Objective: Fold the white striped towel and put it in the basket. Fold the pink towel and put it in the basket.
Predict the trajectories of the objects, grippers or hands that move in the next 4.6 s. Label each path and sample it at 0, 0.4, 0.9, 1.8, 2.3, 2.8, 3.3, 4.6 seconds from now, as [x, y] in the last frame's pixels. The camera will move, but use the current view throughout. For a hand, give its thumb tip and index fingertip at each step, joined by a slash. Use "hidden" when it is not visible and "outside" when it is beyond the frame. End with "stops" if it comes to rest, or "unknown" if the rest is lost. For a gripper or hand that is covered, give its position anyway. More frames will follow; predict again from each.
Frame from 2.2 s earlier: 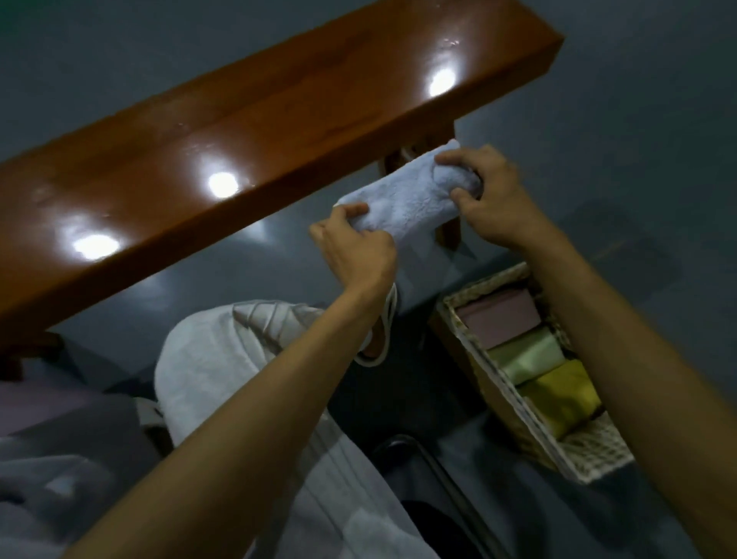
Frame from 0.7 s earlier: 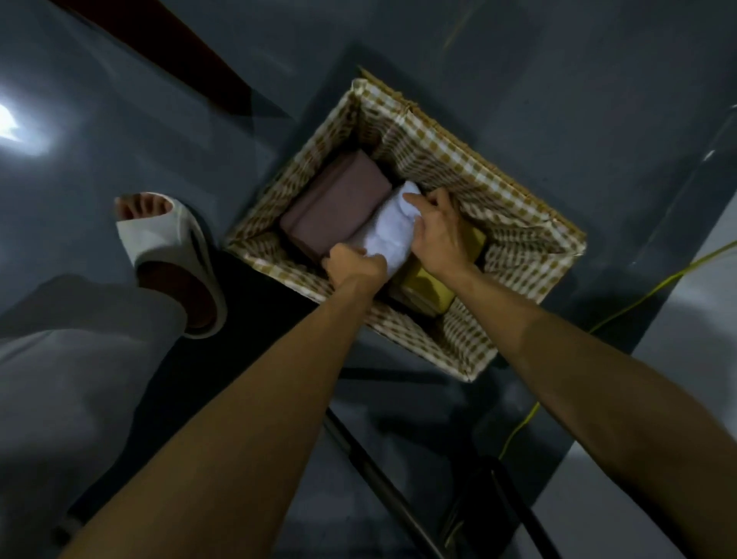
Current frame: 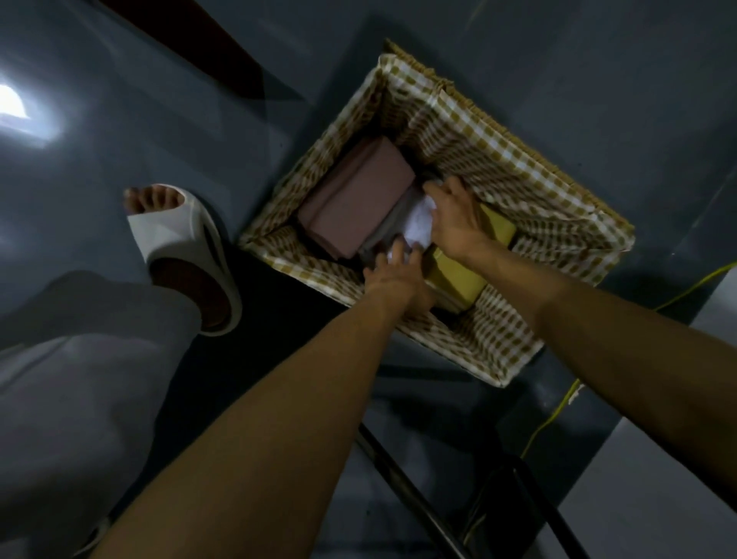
pale blue-white folded towel: [409, 224] [421, 216] [400, 256] [400, 256] [400, 256] hidden hidden hidden
left hand: [429, 294]/[418, 242] [420, 256]/[397, 236] [307, 263]/[288, 198] unknown
right hand: [431, 210]/[426, 185] [440, 214]/[433, 180] [381, 205]/[385, 154] unknown

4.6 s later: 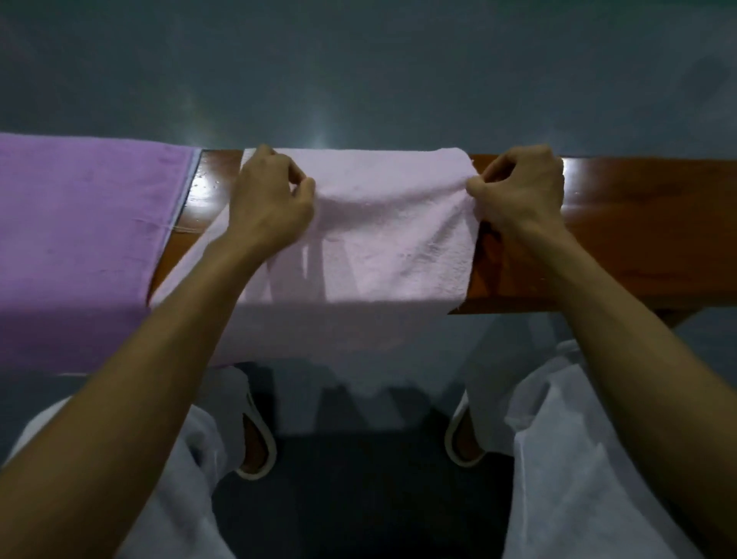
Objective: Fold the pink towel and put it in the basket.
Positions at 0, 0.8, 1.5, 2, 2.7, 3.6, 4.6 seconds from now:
light pink towel: [357, 231] [378, 232] [373, 234] [372, 234] [367, 232] [373, 219] [384, 185]
left hand: [307, 174]/[301, 188] [336, 214]/[319, 197] [261, 231]/[255, 241] [262, 233]/[250, 198] [250, 233]/[242, 200] [240, 201]/[247, 199] [238, 212]/[251, 210]
right hand: [473, 178]/[477, 181] [436, 217]/[452, 184] [484, 213]/[493, 222] [482, 217]/[483, 192] [481, 207]/[492, 186] [511, 189]/[503, 192] [526, 203]/[532, 203]

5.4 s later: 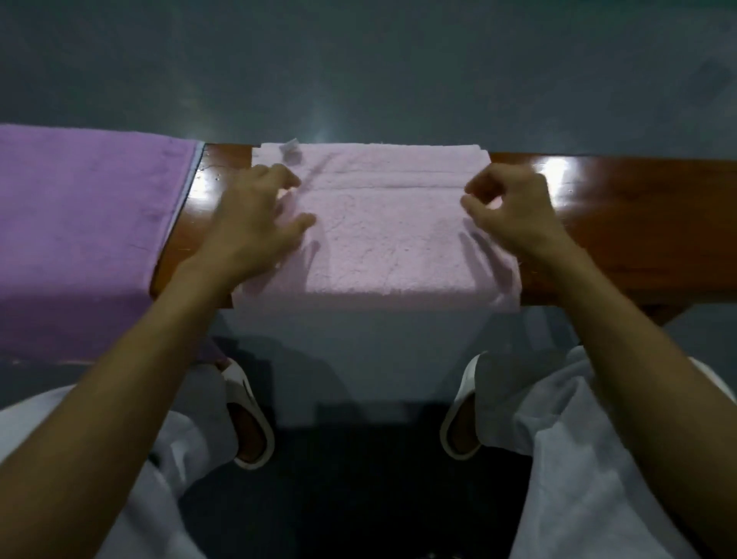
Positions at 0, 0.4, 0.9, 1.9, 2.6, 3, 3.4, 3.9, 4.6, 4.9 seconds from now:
light pink towel: [375, 225] [374, 222] [376, 223] [379, 227] [381, 227] [381, 227] [381, 224] [380, 221] [381, 210] [378, 205]
left hand: [314, 218]/[299, 189] [377, 253]/[337, 181] [325, 222]/[275, 174] [277, 207]/[264, 221] [274, 202]/[258, 181] [269, 205]/[267, 185] [261, 203]/[251, 187] [243, 159]/[232, 159] [253, 181]/[246, 158] [243, 155]/[245, 167]
right hand: [464, 197]/[469, 193] [397, 231]/[391, 190] [448, 211]/[475, 177] [483, 188]/[492, 204] [490, 203]/[510, 169] [488, 197]/[489, 181] [494, 189]/[504, 176] [521, 159]/[521, 153] [525, 171]/[515, 158] [512, 159]/[506, 148]

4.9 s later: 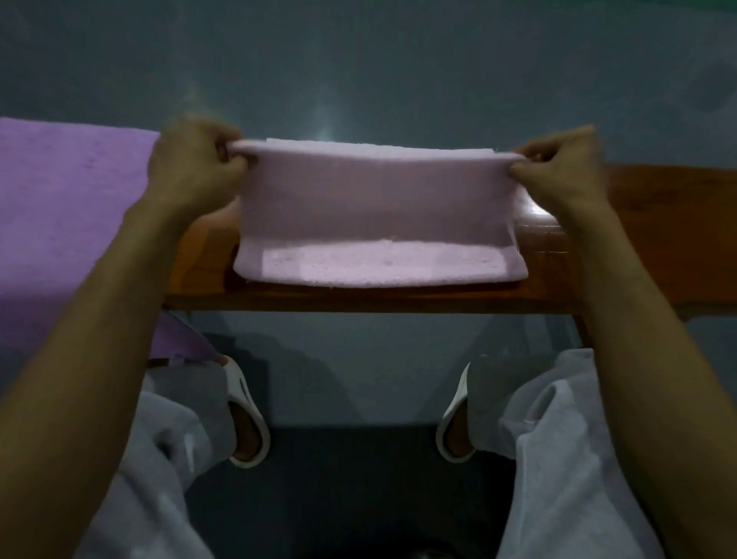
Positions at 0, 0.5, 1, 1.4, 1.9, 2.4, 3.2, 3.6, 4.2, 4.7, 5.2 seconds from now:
light pink towel: [378, 210] [370, 190] [374, 219] [375, 220] [373, 224] [382, 223] [387, 222] [419, 222] [353, 227] stops
left hand: [240, 156]/[243, 168] [230, 213]/[246, 203] [265, 189]/[275, 172] [378, 201]/[367, 162] [295, 198]/[275, 161] [306, 175]/[286, 140] [397, 222]/[374, 184] [337, 170]/[340, 179] [318, 182]/[312, 202] [313, 178]/[286, 167] [349, 204]/[338, 173]
right hand: [515, 165]/[509, 153] [521, 222]/[510, 199] [496, 198]/[483, 185] [375, 209]/[380, 166] [445, 197]/[465, 164] [461, 190]/[489, 151] [477, 192]/[494, 190] [511, 162]/[518, 163] [360, 181]/[356, 147] [387, 172]/[396, 143] [353, 210]/[363, 171]

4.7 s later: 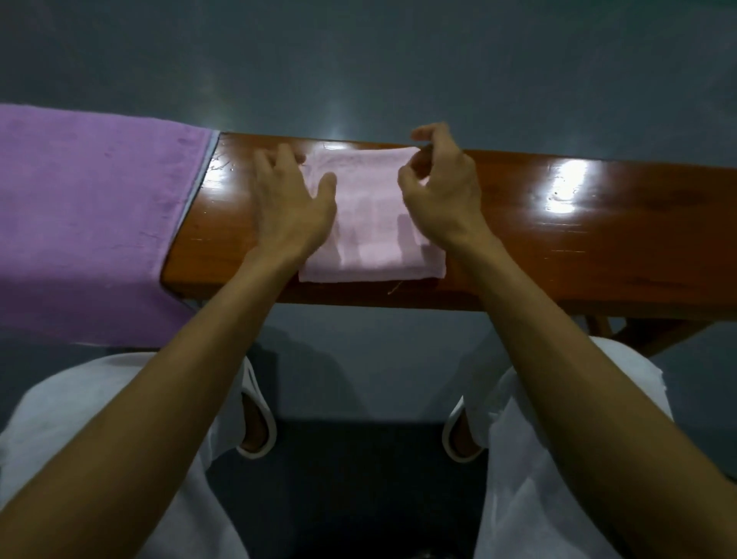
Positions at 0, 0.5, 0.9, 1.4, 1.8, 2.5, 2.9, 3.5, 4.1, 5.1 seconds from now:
left hand: [329, 171]/[303, 159] [365, 197]/[354, 166] [363, 202]/[329, 157] [348, 178]/[341, 154] [345, 259]/[346, 210] [331, 248]/[332, 228] [323, 192]/[335, 199] [320, 176]/[311, 200] [370, 232]/[367, 192] [336, 221]/[328, 192]
right hand: [404, 165]/[414, 136] [368, 203]/[379, 164] [388, 189]/[414, 153] [415, 165]/[421, 138] [396, 251]/[402, 211] [417, 256]/[414, 237] [422, 200]/[432, 206] [427, 167]/[440, 195] [370, 247]/[373, 193] [420, 217]/[413, 190]

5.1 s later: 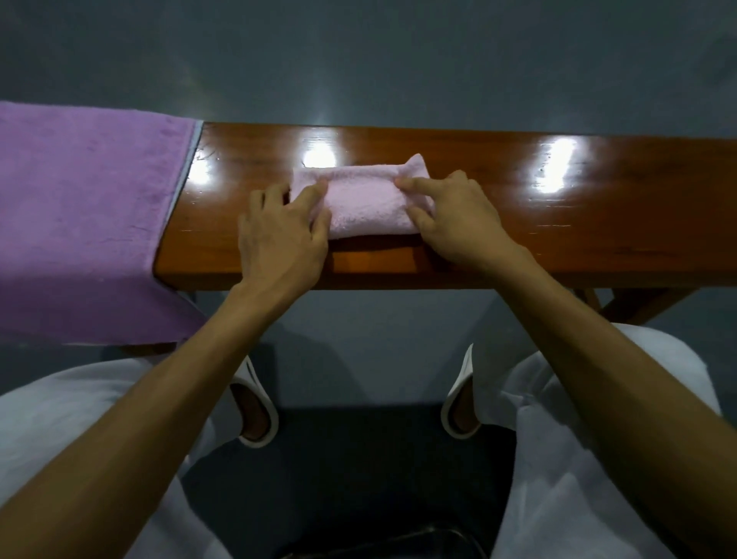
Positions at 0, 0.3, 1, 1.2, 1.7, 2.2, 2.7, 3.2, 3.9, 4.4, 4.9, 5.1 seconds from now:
light pink towel: [363, 201] [366, 202] [395, 224] [396, 223] [425, 227] [485, 238] [589, 275] [720, 338] outside outside outside outside
left hand: [324, 206]/[315, 177] [329, 201]/[320, 187] [365, 224]/[348, 211] [366, 219]/[351, 203] [388, 219]/[388, 203] [443, 229]/[446, 218] [544, 267]/[545, 252] [676, 328]/[687, 309] [702, 488]/[707, 480] outside outside outside
right hand: [408, 198]/[400, 172] [423, 185]/[399, 175] [448, 213]/[439, 191] [442, 217]/[435, 197] [463, 229]/[458, 205] [534, 237]/[532, 215] [646, 285]/[644, 261] outside outside outside outside outside

